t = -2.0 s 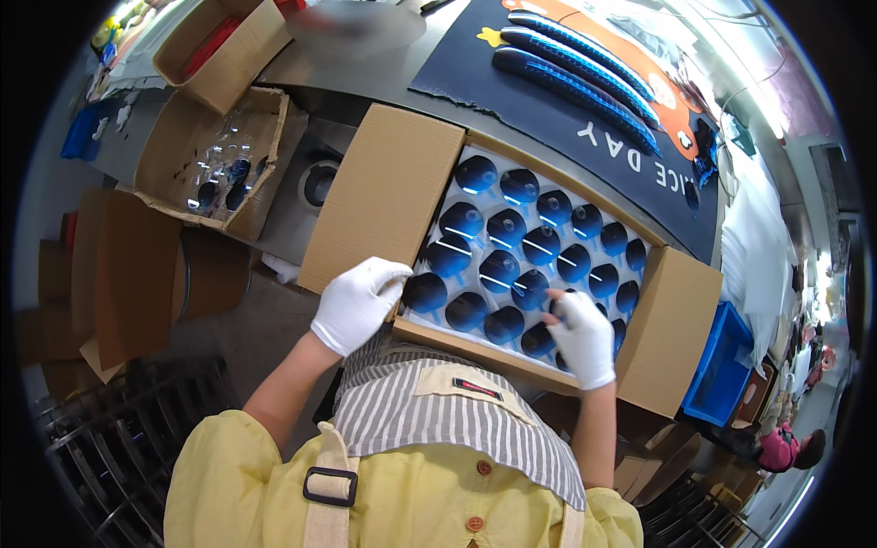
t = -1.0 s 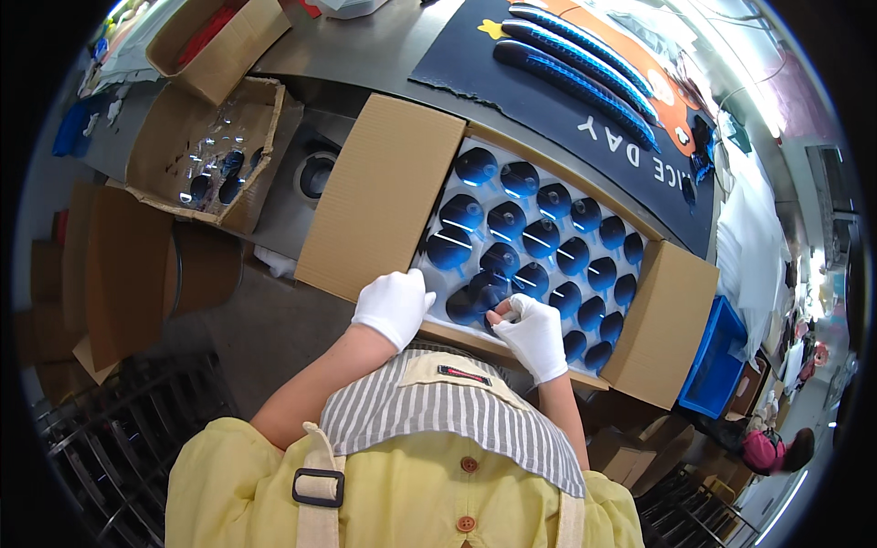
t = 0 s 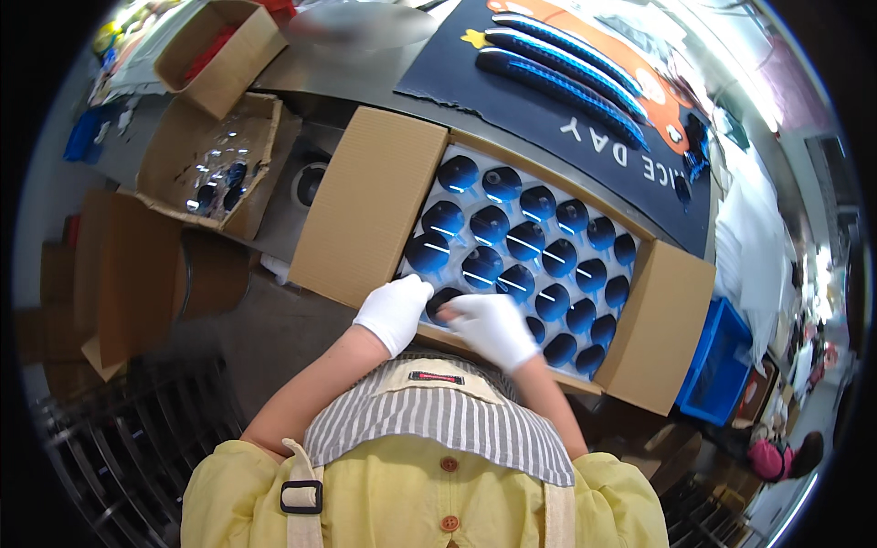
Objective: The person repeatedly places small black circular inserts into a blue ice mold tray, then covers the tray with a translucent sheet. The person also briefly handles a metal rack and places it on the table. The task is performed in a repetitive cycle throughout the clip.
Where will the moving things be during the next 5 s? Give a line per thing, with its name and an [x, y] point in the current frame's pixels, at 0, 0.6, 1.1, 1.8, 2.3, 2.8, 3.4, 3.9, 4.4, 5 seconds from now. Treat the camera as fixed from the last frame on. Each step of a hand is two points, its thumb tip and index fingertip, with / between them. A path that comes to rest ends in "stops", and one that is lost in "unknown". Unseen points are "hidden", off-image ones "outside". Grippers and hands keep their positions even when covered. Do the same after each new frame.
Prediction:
translucent white sheet: hidden hidden hidden [753, 230] [741, 159] [664, 244] [613, 236] [570, 255] [522, 273] [526, 268]
left hand: [413, 303]/[419, 302] [416, 306]/[417, 303] [461, 282]/[475, 280] [457, 311]/[472, 300] [527, 259]/[550, 272] [653, 231]/[659, 195] [612, 219]/[614, 223] [531, 213]/[524, 209] [447, 226]/[452, 179] [506, 282]/[520, 236]
right hand: [454, 313]/[456, 308] [488, 340]/[495, 342] [654, 311]/[656, 310] [727, 197]/[738, 190] [742, 208]/[748, 198] [632, 320]/[637, 307] [620, 232]/[620, 234] [641, 289]/[627, 289] [615, 300]/[610, 316] [564, 323]/[577, 323]

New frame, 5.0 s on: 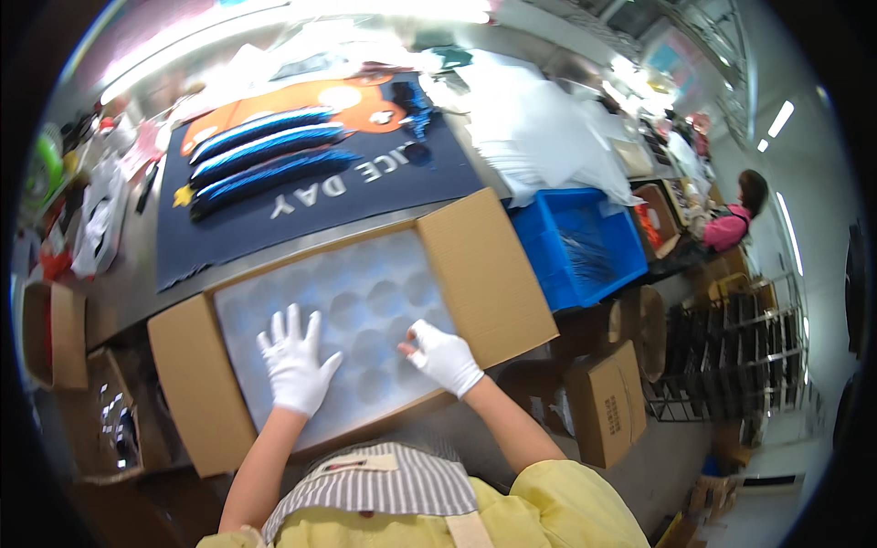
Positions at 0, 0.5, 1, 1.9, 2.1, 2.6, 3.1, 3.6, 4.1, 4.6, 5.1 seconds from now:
stack of blue-black lenses: [269, 179] [269, 179] [269, 179] [255, 185] [249, 204] [261, 266] [269, 355] [262, 378] [255, 356] [262, 369] [275, 369]
left hand: [333, 360]/[312, 319] [290, 390]/[268, 345] [274, 294]/[255, 245] [274, 221]/[231, 185] [266, 212]/[241, 188] [271, 268]/[237, 252] [280, 356]/[262, 333] [262, 366]/[253, 347] [234, 336]/[233, 334] [239, 348]/[239, 344] [285, 358]/[274, 341]
right hand: [401, 350]/[416, 338] [414, 361]/[429, 347] [370, 223]/[372, 203] [266, 184]/[274, 161] [238, 187]/[245, 181] [285, 244]/[284, 258] [299, 357]/[304, 350] [328, 287]/[341, 283] [369, 290]/[378, 282] [289, 308]/[304, 304] [310, 376]/[309, 367]

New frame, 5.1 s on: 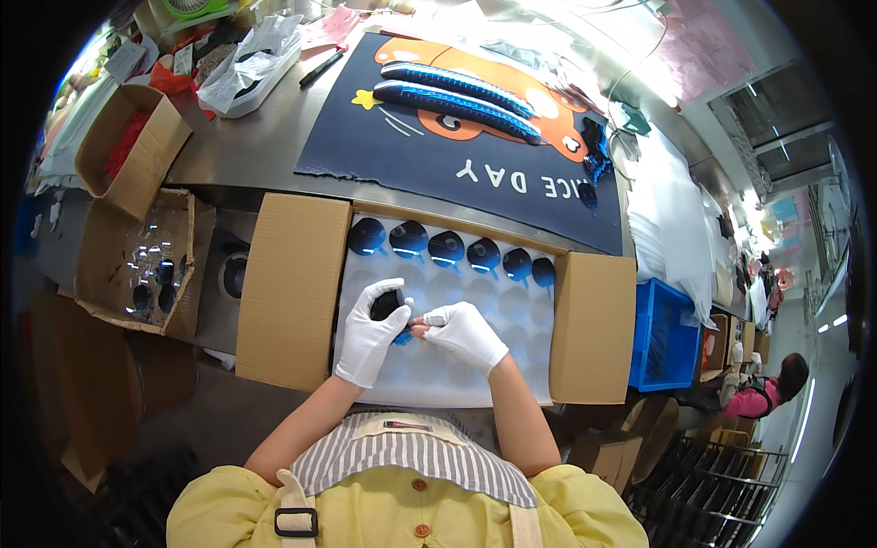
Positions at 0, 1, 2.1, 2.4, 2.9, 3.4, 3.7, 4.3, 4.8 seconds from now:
stack of blue-black lenses: [389, 312] [389, 337] [331, 304] [371, 343] [425, 371] [392, 373] [374, 389] [394, 329] [389, 339]
blue-black lens: hidden hidden [473, 326] [539, 342] stops
left hand: [405, 308]/[401, 287] [398, 327]/[395, 299] [317, 284]/[326, 272] [384, 345]/[383, 318] [426, 377]/[431, 335] [395, 379]/[390, 332] [380, 385]/[388, 359] [404, 330]/[403, 310] [400, 338]/[405, 330]
right hand: [414, 335]/[415, 325] [539, 326]/[546, 328] [473, 347]/[482, 349] [532, 359]/[542, 361] [484, 352]/[494, 352] [451, 346]/[460, 339] [473, 379]/[486, 377] [410, 370]/[415, 349] [396, 374]/[397, 367]

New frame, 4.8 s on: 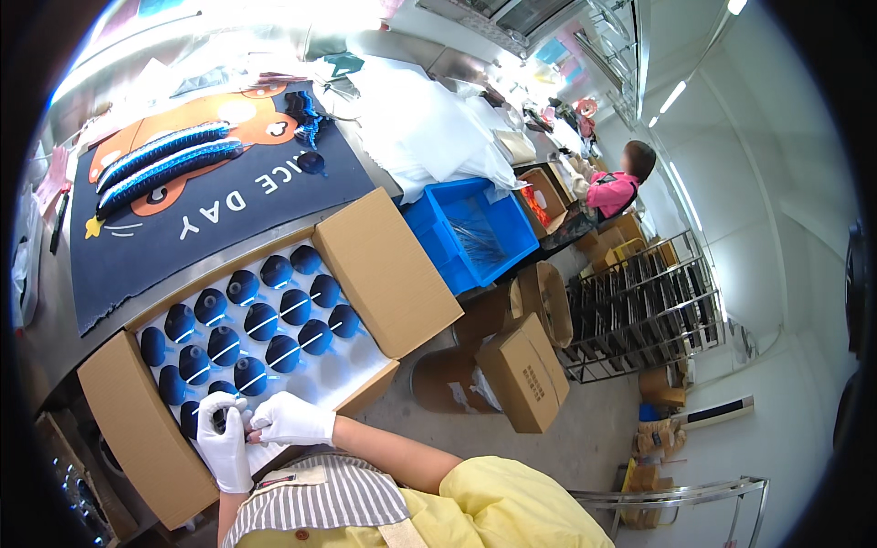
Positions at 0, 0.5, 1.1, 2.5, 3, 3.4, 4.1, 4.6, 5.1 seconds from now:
translucent white sheet: hidden hidden hidden hidden hidden hidden hidden [424, 127] [385, 226]
left hand: [233, 410]/[229, 401] [231, 415]/[228, 419] [230, 421]/[231, 426] [245, 457]/[231, 440] [247, 457]/[228, 439] [245, 453]/[232, 436] [279, 430]/[275, 420] [272, 426]/[265, 416] [285, 318]/[258, 293]
right hand: [254, 440]/[253, 433] [254, 447]/[255, 439] [256, 451]/[258, 443] [382, 357]/[390, 356] [281, 431]/[292, 421] [291, 422]/[298, 416] [395, 220]/[399, 212] [409, 159]/[410, 158] [298, 299]/[294, 301]

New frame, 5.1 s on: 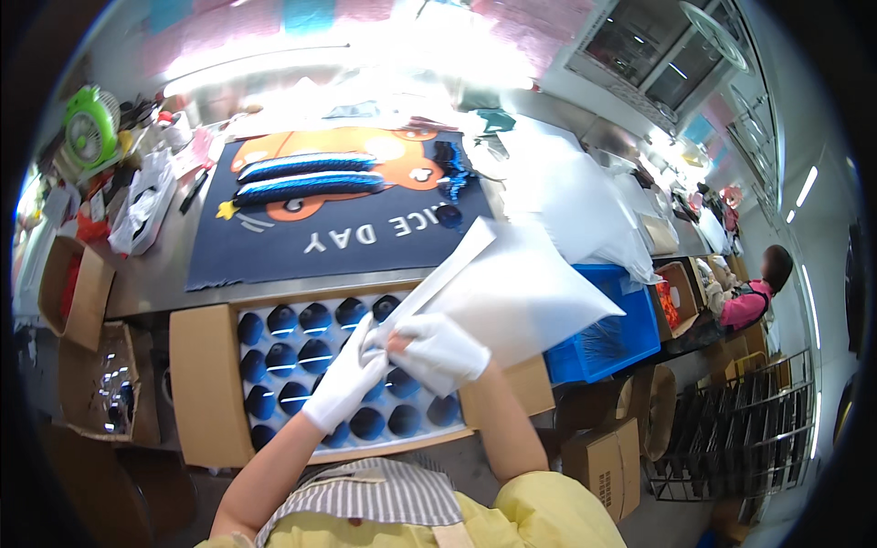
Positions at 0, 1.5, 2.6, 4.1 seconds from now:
translucent white sheet: [500, 299] [345, 375] stops
stack of blue-black lenses: [308, 188] [308, 188] [331, 233] [273, 403]
left hand: [378, 354]/[364, 323] [301, 368]/[276, 333] [269, 267]/[250, 246] [275, 388]/[269, 369]
right hand: [396, 342]/[393, 342] [389, 324]/[395, 292] [332, 198]/[338, 210] [409, 318]/[422, 318]

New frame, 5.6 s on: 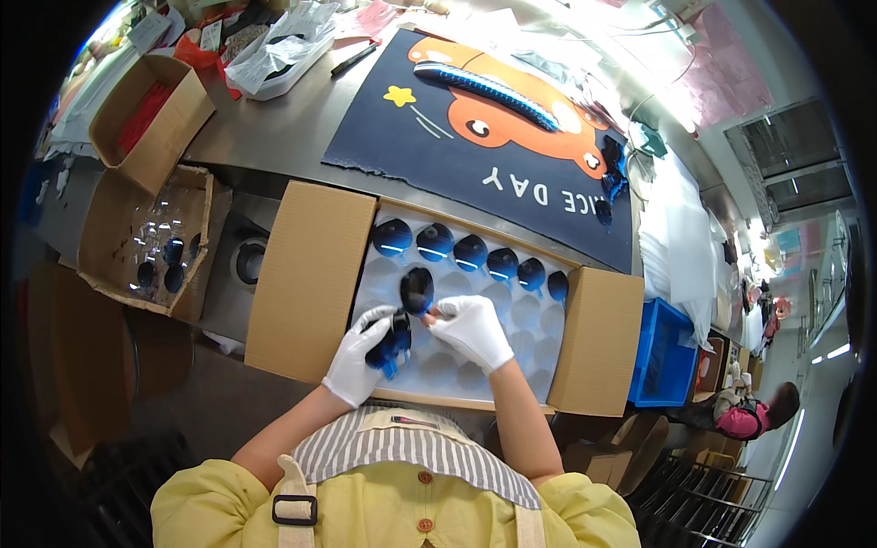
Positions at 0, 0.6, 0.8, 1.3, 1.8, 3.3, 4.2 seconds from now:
stack of blue-black lenses: [389, 342] [412, 366] [407, 325] [392, 340] [431, 361] [351, 296] [417, 363]
blue-black lens: [417, 289] [542, 313] [555, 320] stops
blue-black lens: hidden hidden hidden hidden hidden [505, 340] [551, 347]
left hand: [386, 322]/[395, 313] [423, 358]/[439, 337] [432, 337]/[436, 313] [412, 334]/[411, 310] [433, 336]/[454, 321] [348, 270]/[359, 256] [416, 320]/[411, 289]
right hand: [423, 318]/[428, 314] [543, 334]/[549, 335] [540, 338]/[546, 342] [448, 379]/[462, 347] [453, 354]/[463, 336] [510, 360]/[515, 364] [420, 382]/[425, 375]

